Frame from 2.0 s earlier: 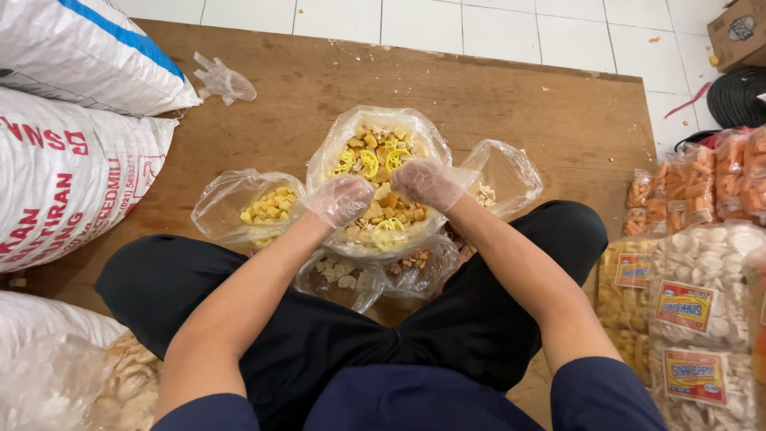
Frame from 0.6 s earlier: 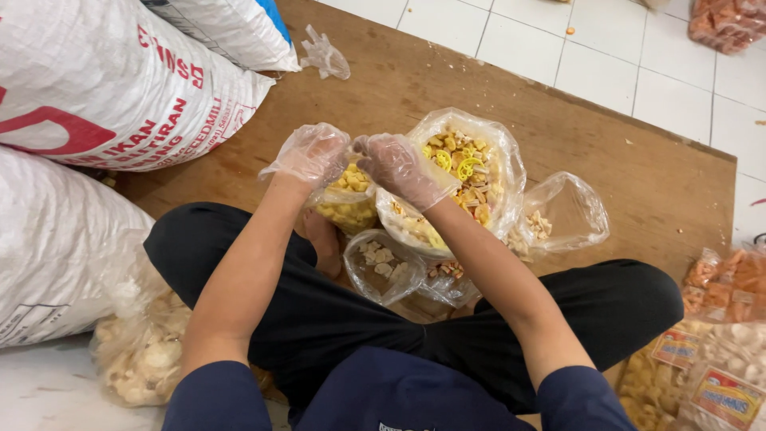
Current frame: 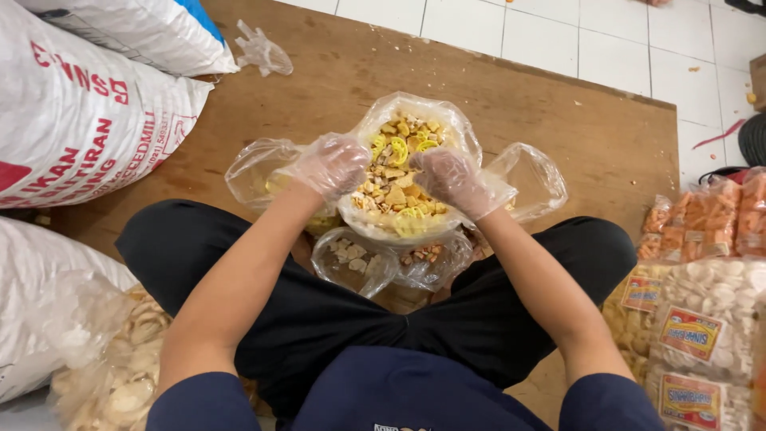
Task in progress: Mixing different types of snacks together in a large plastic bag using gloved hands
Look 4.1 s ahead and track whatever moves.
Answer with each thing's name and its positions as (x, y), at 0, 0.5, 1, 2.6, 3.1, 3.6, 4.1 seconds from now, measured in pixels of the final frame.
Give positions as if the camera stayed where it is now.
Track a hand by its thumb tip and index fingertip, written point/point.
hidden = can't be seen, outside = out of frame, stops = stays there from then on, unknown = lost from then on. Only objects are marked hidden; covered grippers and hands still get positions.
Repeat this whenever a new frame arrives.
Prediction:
left hand: (351, 165)/(348, 178) (371, 158)/(387, 169) (371, 162)/(382, 169) (394, 183)/(386, 190) (485, 168)/(478, 166) (543, 159)/(532, 165) (544, 163)/(535, 169)
right hand: (414, 179)/(414, 168) (444, 183)/(445, 177) (435, 184)/(444, 197) (437, 178)/(440, 172) (513, 172)/(517, 164) (542, 174)/(550, 169) (546, 178)/(556, 174)

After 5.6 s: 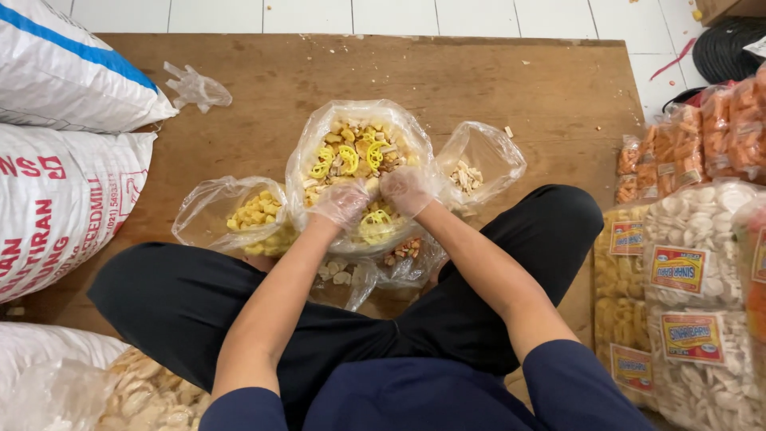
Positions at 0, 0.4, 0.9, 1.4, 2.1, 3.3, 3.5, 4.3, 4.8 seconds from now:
handful of mixed snacks: hidden hidden hidden (361, 178) (360, 173) (362, 160) (359, 159) (356, 159) (353, 154)
left hand: (377, 195)/(366, 196) (340, 198)/(337, 196) (355, 182)/(341, 172) (337, 174)/(323, 171) (354, 149)/(343, 156) (365, 163)/(357, 160) (354, 156)/(349, 165) (357, 166)/(355, 164) (355, 158)/(358, 161)
right hand: (374, 189)/(386, 201) (389, 190)/(397, 190) (371, 183)/(375, 186) (348, 158)/(366, 176) (369, 139)/(351, 163) (382, 127)/(352, 144) (379, 129)/(351, 144) (348, 151)/(349, 146) (348, 153)/(352, 145)

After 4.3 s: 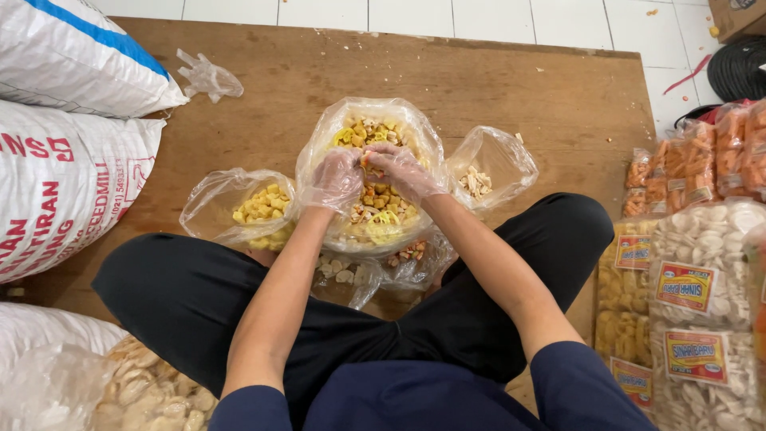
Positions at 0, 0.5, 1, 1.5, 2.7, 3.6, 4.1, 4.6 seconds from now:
left hand: (366, 168)/(364, 166) (366, 160)/(369, 163) (359, 161)/(359, 165) (346, 152)/(351, 169) (346, 160)/(353, 165) (349, 170)/(356, 176) (366, 168)/(365, 174) (388, 179)/(387, 180)
right hand: (360, 153)/(361, 148) (360, 156)/(364, 148) (368, 148)/(371, 144) (393, 175)/(406, 180) (378, 185)/(382, 184) (365, 188)/(366, 183) (365, 185)/(365, 178) (387, 182)/(387, 171)

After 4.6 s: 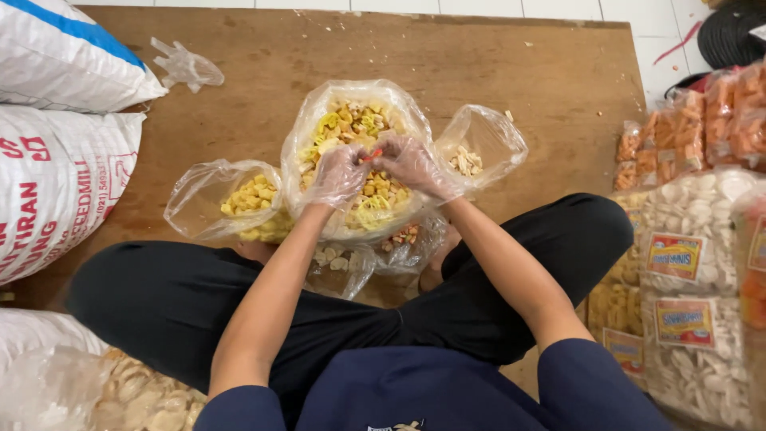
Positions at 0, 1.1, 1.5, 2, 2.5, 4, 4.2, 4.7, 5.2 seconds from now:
small orange-red snack piece: (372, 156) (424, 230) (422, 233) hidden hidden hidden hidden hidden hidden
left hand: (372, 164)/(372, 165) (434, 234)/(431, 231) (416, 229)/(415, 231) (397, 201)/(397, 205) (332, 158)/(337, 167) (338, 184)/(338, 190) (341, 169)/(343, 183) (338, 174)/(336, 173) (266, 146)/(263, 153)
right hand: (370, 167)/(370, 155) (424, 244)/(426, 231) (433, 239)/(432, 225) (414, 197)/(413, 194) (389, 172)/(384, 163) (390, 176)/(390, 180) (388, 178)/(386, 178) (369, 169)/(361, 159) (324, 167)/(324, 148)

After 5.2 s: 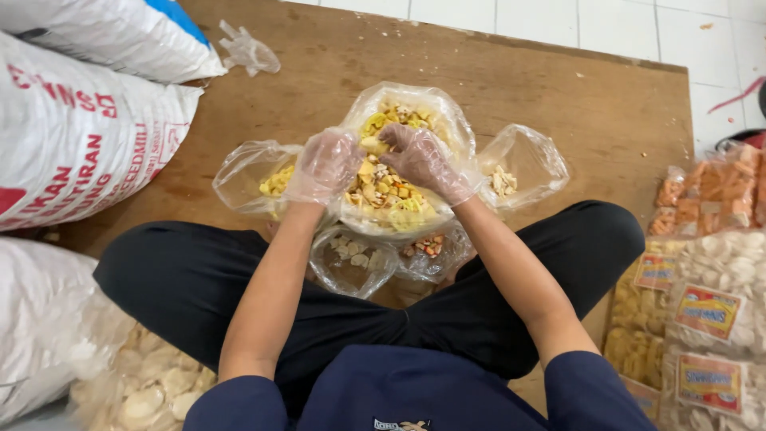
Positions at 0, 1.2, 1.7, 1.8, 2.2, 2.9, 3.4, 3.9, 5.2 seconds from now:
left hand: (321, 130)/(317, 136) (295, 159)/(287, 162) (306, 167)/(301, 168) (311, 167)/(306, 168) (353, 160)/(352, 170) (400, 186)/(400, 189) (401, 178)/(399, 177) (401, 181)/(400, 174) (403, 183)/(396, 186)
right hand: (372, 159)/(374, 140) (304, 174)/(308, 160) (331, 153)/(340, 144) (339, 151)/(347, 142) (388, 159)/(397, 153) (425, 175)/(421, 172) (426, 181)/(420, 182) (430, 174)/(428, 172) (423, 173)/(427, 172)

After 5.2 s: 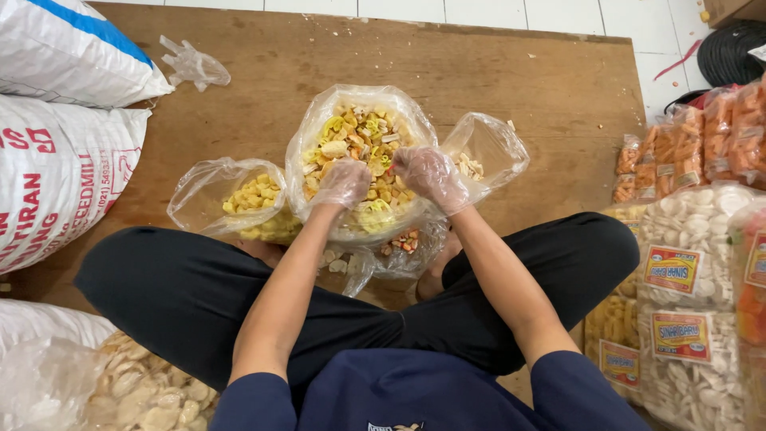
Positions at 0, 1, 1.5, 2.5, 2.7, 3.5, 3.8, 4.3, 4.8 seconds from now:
small orange-red snack piece: (394, 169) (418, 199) (427, 228) hidden hidden hidden hidden hidden hidden
left hand: (369, 182)/(363, 186) (396, 212)/(391, 213) (423, 241)/(417, 237) (378, 193)/(376, 193) (354, 174)/(356, 171) (368, 142)/(360, 143) (365, 146)/(358, 145) (356, 147)/(351, 148) (346, 155)/(343, 160)
right hand: (387, 170)/(390, 169) (418, 198)/(422, 196) (428, 228)/(430, 227) (423, 217)/(430, 209) (406, 197)/(412, 187) (347, 175)/(347, 167) stops

